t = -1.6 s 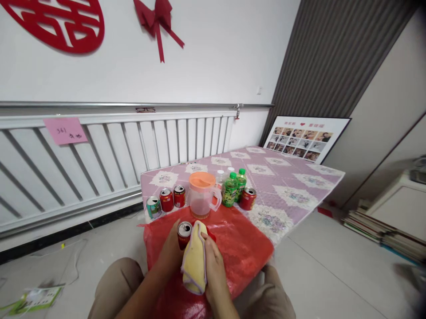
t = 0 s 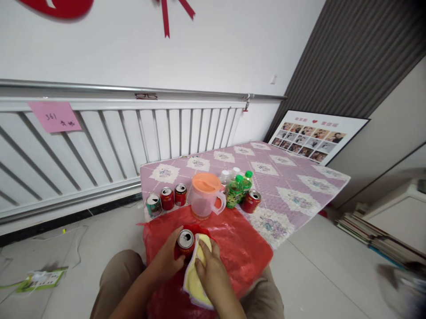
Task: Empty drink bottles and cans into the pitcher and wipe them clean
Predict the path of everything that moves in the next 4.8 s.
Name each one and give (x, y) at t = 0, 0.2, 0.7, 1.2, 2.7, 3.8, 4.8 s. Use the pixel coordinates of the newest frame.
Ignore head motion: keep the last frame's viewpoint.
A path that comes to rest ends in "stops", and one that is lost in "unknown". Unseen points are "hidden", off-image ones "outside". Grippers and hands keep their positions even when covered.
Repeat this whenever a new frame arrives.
yellow cloth with purple trim: (198, 271) (197, 267) (198, 266) (198, 270) (197, 266) (198, 262) (200, 267)

